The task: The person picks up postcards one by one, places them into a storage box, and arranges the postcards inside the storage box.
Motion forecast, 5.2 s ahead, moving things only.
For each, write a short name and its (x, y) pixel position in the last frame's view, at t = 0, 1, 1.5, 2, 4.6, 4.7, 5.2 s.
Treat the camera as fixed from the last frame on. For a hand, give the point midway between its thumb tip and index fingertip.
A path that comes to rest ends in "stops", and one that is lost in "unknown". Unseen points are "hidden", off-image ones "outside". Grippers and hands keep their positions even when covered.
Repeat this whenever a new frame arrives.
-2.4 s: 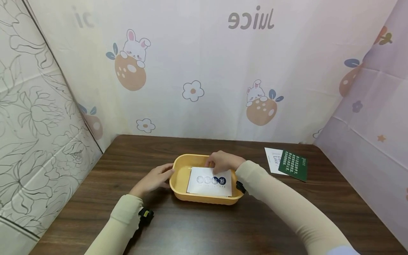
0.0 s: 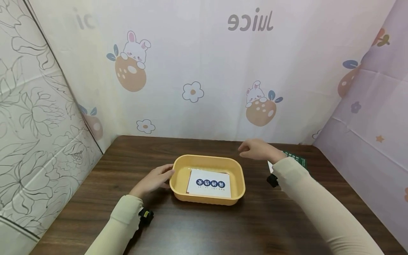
green postcard with white text: (297, 159) (291, 168) (291, 165) (291, 163) (278, 151) (276, 151) (262, 150)
right hand: (246, 154) (291, 158) (304, 164) (306, 167) (295, 144) (293, 143) (275, 140)

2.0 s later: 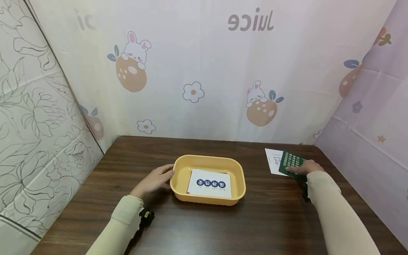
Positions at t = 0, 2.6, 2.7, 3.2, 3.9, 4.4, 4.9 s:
green postcard with white text: (292, 164) (279, 151) (276, 151) (262, 150) (240, 155) (229, 161) (219, 169)
right hand: (306, 168) (295, 144) (294, 144) (276, 140) (249, 142) (236, 147) (226, 155)

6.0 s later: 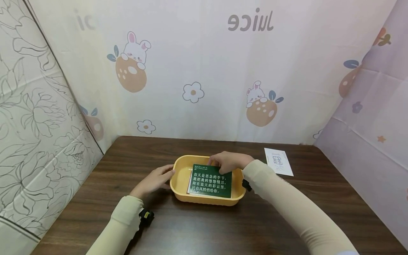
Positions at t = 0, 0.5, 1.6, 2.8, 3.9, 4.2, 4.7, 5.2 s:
right hand: (221, 171) (220, 172) (220, 168) (243, 157) (269, 159) (278, 160) (289, 161) (291, 166)

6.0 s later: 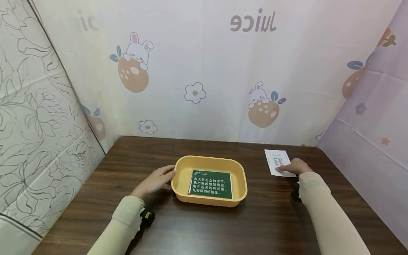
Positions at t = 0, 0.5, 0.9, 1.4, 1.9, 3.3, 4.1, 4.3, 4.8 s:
white Good Luck postcard: (279, 162) (278, 162) (278, 161) (278, 159) hidden (240, 151) (222, 165) (220, 168) (216, 177)

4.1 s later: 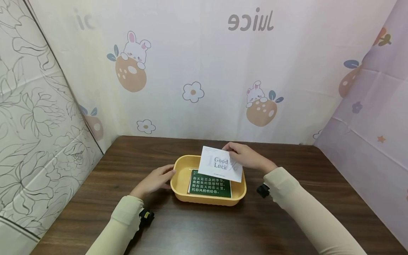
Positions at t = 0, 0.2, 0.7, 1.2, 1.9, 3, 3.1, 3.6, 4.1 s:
white Good Luck postcard: (221, 164) (218, 167) (214, 175) (212, 179) (210, 182) stops
right hand: (232, 153) (228, 156) (224, 164) (221, 169) (221, 176) (222, 167) (224, 167) (229, 169) (234, 166)

